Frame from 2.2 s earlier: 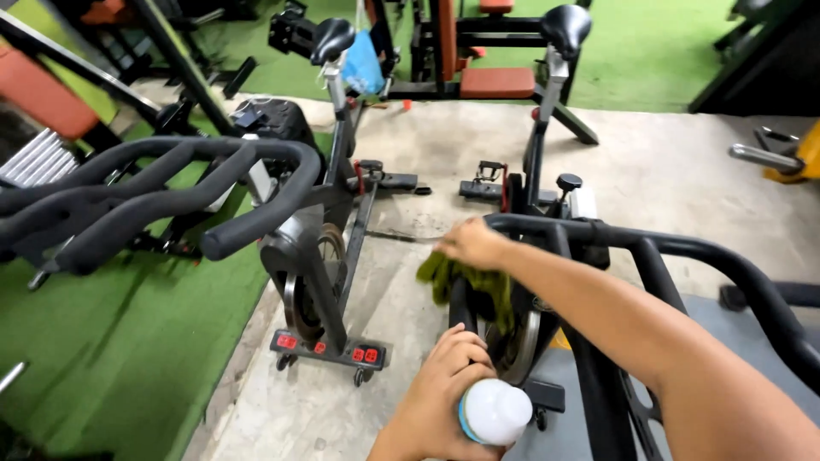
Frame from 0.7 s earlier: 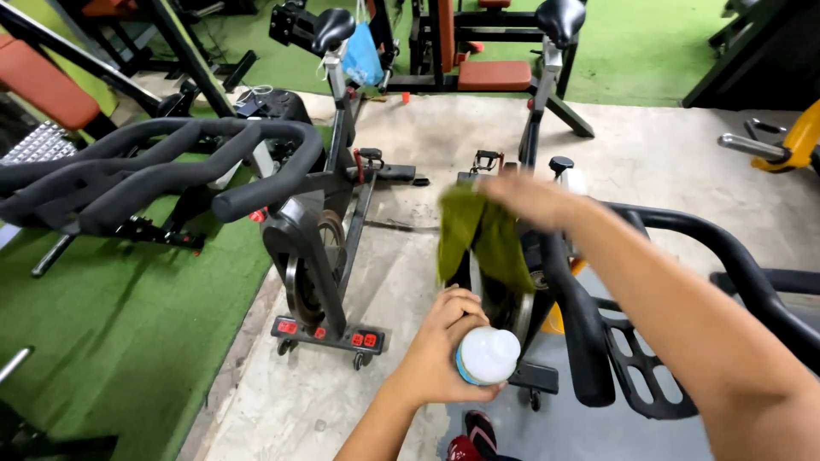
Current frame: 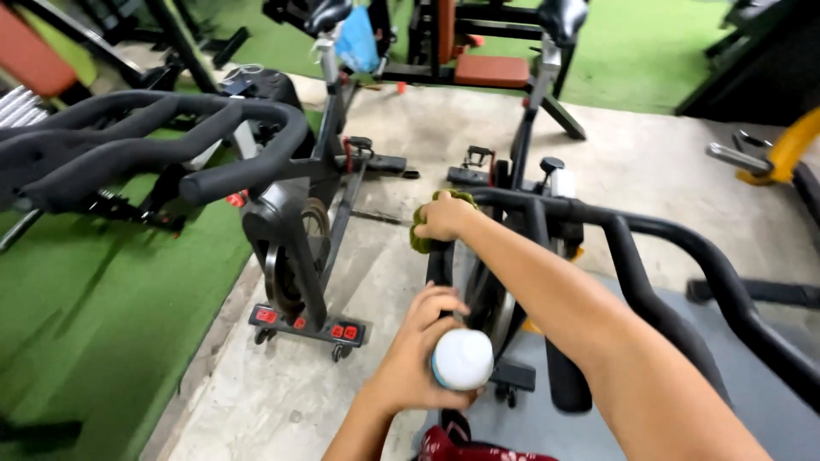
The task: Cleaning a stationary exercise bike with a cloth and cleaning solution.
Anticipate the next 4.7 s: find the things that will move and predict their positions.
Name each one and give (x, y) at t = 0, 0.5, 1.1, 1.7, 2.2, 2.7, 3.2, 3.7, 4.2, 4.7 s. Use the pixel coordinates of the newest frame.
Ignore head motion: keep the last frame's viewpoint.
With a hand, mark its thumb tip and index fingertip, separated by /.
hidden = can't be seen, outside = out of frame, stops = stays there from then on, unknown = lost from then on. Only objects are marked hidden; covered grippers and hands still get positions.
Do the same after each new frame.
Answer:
olive green cloth: (425, 230) (413, 266) (436, 368) (528, 451) outside outside (686, 453) (749, 447) (710, 411) (639, 392)
plastic bottle with blue label: (461, 361) (356, 386) (368, 390) outside outside outside outside outside (682, 439) (641, 427)
left hand: (472, 387)/(464, 329) (363, 419)/(372, 366) (371, 418)/(378, 377) outside/(488, 459) outside outside outside outside outside/(661, 428) (663, 458)/(622, 432)
right hand: (418, 230)/(429, 218) (410, 263)/(425, 254) (460, 361)/(444, 361) outside/(521, 439) outside outside outside/(686, 452) (799, 455)/(739, 440) (749, 410)/(701, 407) (660, 378)/(632, 388)

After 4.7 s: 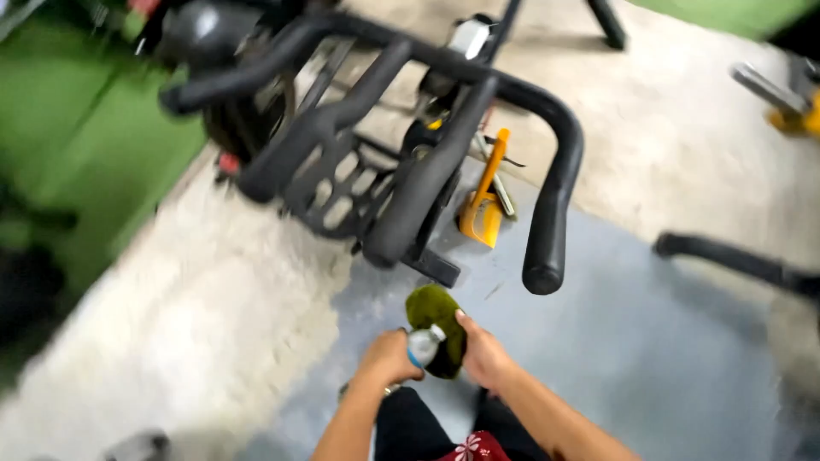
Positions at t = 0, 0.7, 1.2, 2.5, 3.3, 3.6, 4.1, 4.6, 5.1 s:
olive green cloth: (436, 320) (402, 345) (391, 266) (365, 138) (371, 150) (358, 184) (373, 226) (409, 240) (414, 256)
plastic bottle with blue label: (422, 348) (398, 377) (365, 343) (375, 311) (356, 308) (352, 306) (347, 304) (356, 303) (354, 308)
left hand: (419, 377)/(405, 347) (413, 399)/(388, 380) (376, 351)/(357, 341) (385, 314)/(366, 304) (366, 308)/(347, 303) (361, 306)/(343, 300) (357, 305)/(339, 298) (365, 303)/(349, 297) (362, 308)/(346, 302)
right hand: (459, 315)/(435, 315) (412, 331)/(396, 342) (403, 247)/(392, 249) (379, 145)/(382, 127) (368, 172)/(364, 152) (363, 213)/(353, 193) (381, 236)/(378, 230) (407, 249)/(411, 244) (410, 262)/(419, 257)

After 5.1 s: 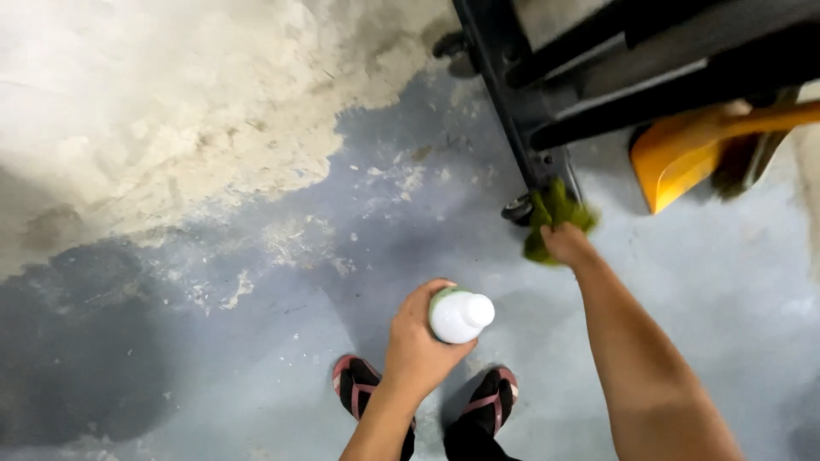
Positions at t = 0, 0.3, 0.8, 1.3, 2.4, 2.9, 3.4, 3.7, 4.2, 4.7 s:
olive green cloth: (557, 218) (450, 262) outside hidden hidden hidden hidden hidden hidden hidden
plastic bottle with blue label: (457, 316) (432, 370) outside hidden hidden hidden hidden hidden hidden hidden
left hand: (477, 332)/(450, 286) (454, 396)/(414, 346) outside unknown
right hand: (546, 224)/(560, 222) (507, 259)/(494, 277) outside unknown

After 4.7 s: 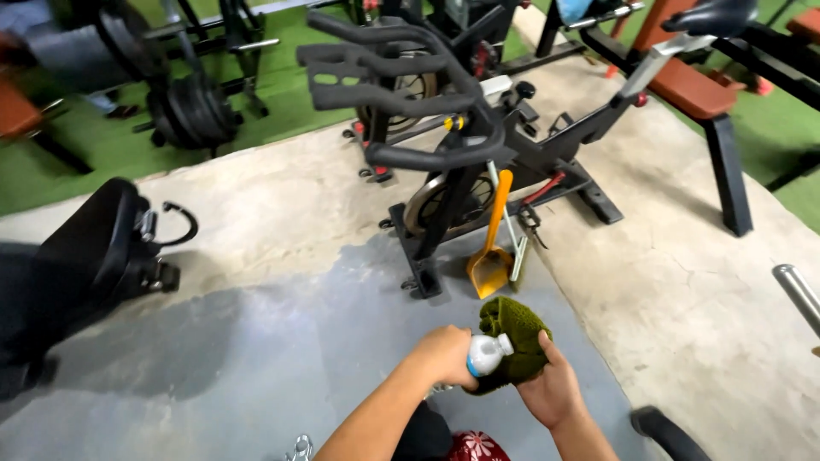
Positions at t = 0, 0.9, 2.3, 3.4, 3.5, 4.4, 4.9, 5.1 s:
olive green cloth: (512, 339) (543, 198) (509, 102) (509, 110) (496, 122) (531, 143) (480, 140) (483, 140)
plastic bottle with blue label: (482, 356) (495, 200) (504, 131) (511, 144) (511, 153) (501, 133) (502, 142) (500, 144)
left hand: (470, 390)/(464, 354) (499, 220)/(494, 191) (522, 142)/(497, 129) (518, 161)/(504, 133) (517, 165)/(507, 131) (516, 144)/(495, 132) (516, 150)/(494, 140) (513, 151)/(492, 140)
right hand: (543, 333)/(514, 322) (580, 197)/(558, 187) (459, 94)/(462, 106) (524, 119)/(519, 116) (514, 130)/(511, 126) (541, 126)/(526, 128) (477, 161)/(470, 141) (485, 153)/(478, 143)

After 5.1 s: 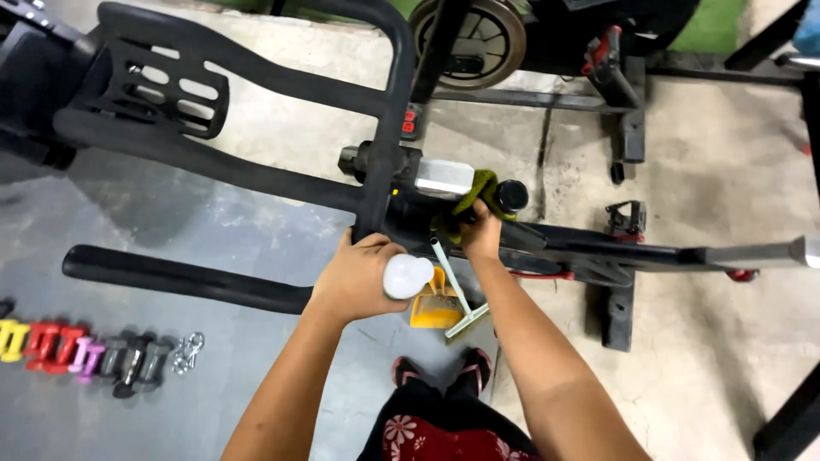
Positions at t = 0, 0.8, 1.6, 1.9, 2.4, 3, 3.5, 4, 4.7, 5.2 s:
olive green cloth: (477, 199) (492, 302) (576, 206) (557, 174) (473, 141) (483, 194) (462, 195) (473, 181) (516, 204) (484, 184)
plastic bottle with blue label: (405, 277) (453, 313) (465, 140) (470, 77) (464, 74) (456, 60) (449, 63) (449, 67) (460, 67) (478, 71)
left hand: (408, 302)/(403, 261) (449, 353)/(440, 302) (497, 151)/(464, 118) (496, 81)/(463, 53) (482, 80)/(453, 56) (474, 65)/(449, 44) (466, 69)/(444, 47) (467, 73)/(444, 53) (477, 72)/(452, 52) (494, 82)/(467, 57)
right hand: (465, 218)/(467, 199) (479, 328)/(479, 294) (614, 189)/(582, 176) (581, 156)/(555, 155) (475, 142)/(460, 148) (479, 201)/(475, 199) (476, 202)/(463, 199) (477, 193)/(479, 194) (517, 201)/(499, 199) (489, 163)/(475, 153)

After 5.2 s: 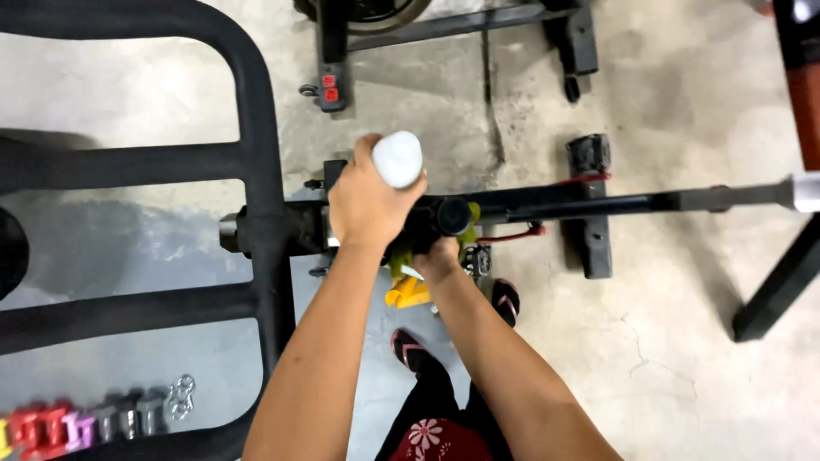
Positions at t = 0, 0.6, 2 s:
olive green cloth: (442, 243) (469, 228) (677, 378)
plastic bottle with blue label: (397, 160) (394, 182) (649, 353)
left hand: (424, 174)/(376, 140) (421, 190)/(372, 154) (634, 400)/(657, 317)
right hand: (442, 214)/(421, 205) (474, 221)/(450, 204) (735, 396)/(681, 348)

